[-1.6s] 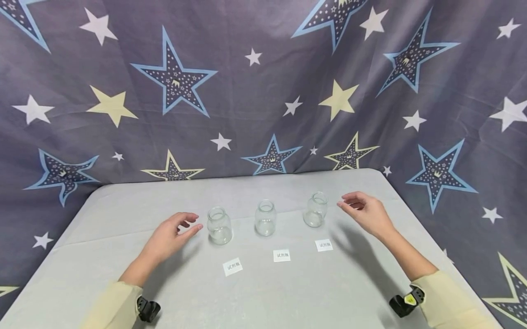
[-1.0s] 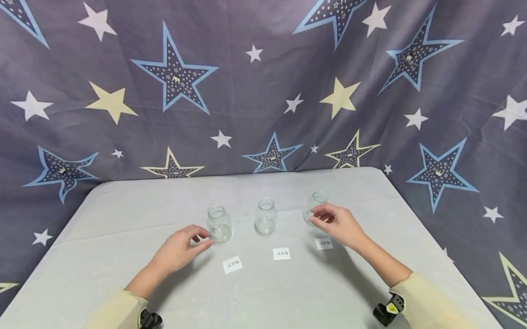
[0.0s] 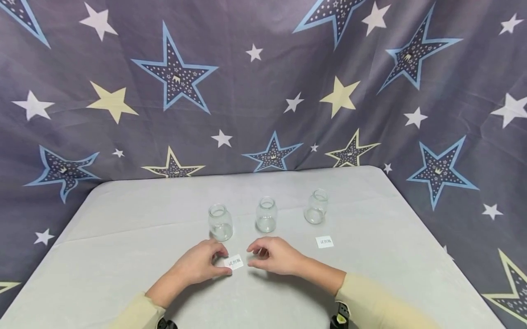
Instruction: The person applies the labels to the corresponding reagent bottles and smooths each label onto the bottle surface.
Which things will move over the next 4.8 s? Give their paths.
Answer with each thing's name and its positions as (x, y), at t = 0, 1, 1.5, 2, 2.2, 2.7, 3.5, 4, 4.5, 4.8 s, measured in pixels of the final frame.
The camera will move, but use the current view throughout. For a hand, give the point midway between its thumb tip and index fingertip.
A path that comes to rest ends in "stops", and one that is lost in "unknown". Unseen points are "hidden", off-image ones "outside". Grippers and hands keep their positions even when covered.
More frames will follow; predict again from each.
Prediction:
white printed label: (234, 262) (235, 263) (236, 260) (240, 252) (241, 250) stops
left hand: (224, 263) (225, 266) (224, 261) (226, 257) (228, 258) (230, 256) (230, 255) (234, 253) stops
right hand: (244, 257) (233, 261) (236, 258) (241, 252) (241, 250) (242, 248) (237, 251) (235, 253) (237, 251) (242, 248)

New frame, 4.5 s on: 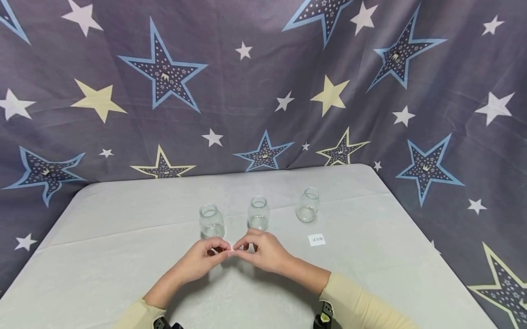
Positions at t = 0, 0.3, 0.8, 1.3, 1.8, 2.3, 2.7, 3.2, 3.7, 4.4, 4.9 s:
white printed label: (234, 249) (235, 249) (237, 248) (241, 246) (243, 241) (246, 239) (249, 235) (249, 234) (249, 235) (247, 238) (246, 240)
glossy label backing paper: hidden hidden hidden (236, 250) (236, 248) (236, 248) (234, 248) (229, 252) (226, 254) stops
left hand: (228, 253) (229, 252) (229, 253) (228, 255) (226, 253) (224, 254) (222, 255) (217, 258) (214, 261) (212, 260) (212, 257)
right hand: (229, 251) (234, 248) (238, 246) (242, 244) (246, 239) (248, 236) (252, 232) (252, 230) (251, 231) (249, 234) (248, 236)

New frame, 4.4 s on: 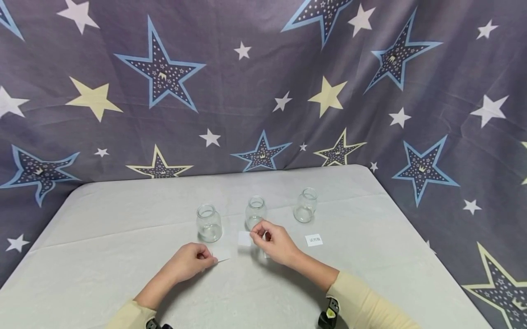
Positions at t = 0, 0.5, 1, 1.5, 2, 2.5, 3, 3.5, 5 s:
white printed label: (245, 239) (243, 241) (240, 241) (236, 242) (234, 243) (236, 243) (236, 243) (234, 242) (214, 239)
left hand: (209, 261) (209, 258) (218, 250) (224, 245) (225, 241) (226, 242) (224, 242) (221, 242) (203, 240)
right hand: (247, 235) (245, 237) (242, 236) (239, 239) (236, 245) (232, 250) (233, 252) (238, 240) (219, 240)

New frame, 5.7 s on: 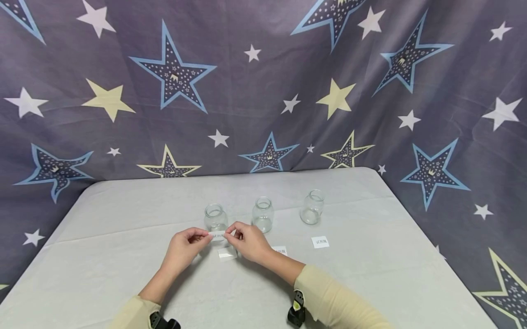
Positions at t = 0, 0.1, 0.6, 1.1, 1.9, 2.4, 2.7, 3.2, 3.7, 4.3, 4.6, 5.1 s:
left hand: (205, 235) (206, 235) (205, 234) (204, 234) (204, 226) (205, 226) (204, 226) (205, 225) (202, 230) (206, 232) (217, 237) (240, 240)
right hand: (221, 234) (221, 234) (221, 232) (221, 231) (217, 223) (221, 223) (219, 224) (220, 221) (222, 222) (228, 227) (234, 227) (252, 232)

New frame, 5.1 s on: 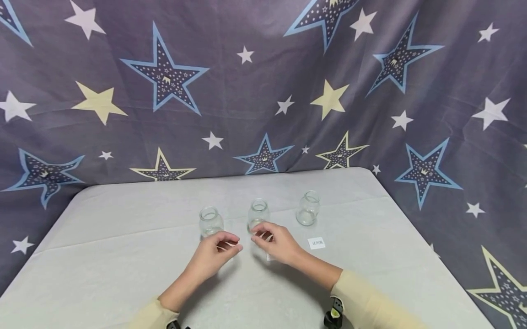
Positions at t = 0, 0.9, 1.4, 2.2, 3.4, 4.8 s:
left hand: (235, 243) (258, 250) (262, 255) (263, 255) (260, 252) (262, 250)
right hand: (248, 234) (272, 245) (274, 250) (273, 252) (271, 250) (263, 250)

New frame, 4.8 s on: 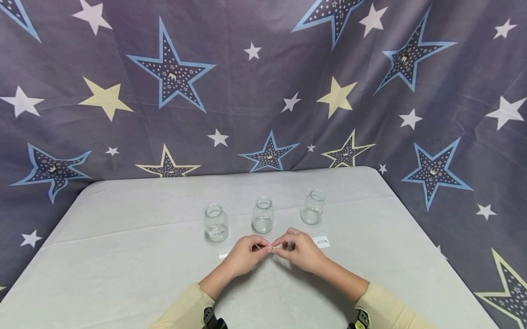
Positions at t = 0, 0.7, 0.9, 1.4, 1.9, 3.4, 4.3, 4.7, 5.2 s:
white printed label: (276, 247) (276, 247) (276, 247) (275, 247) (274, 246) (278, 237) (286, 229) (285, 231) (282, 234)
left hand: (266, 248) (268, 247) (267, 247) (265, 246) (263, 246) (259, 248) (264, 250) (261, 254) (258, 254)
right hand: (267, 248) (268, 248) (267, 248) (266, 248) (265, 246) (280, 235) (291, 227) (289, 229) (286, 232)

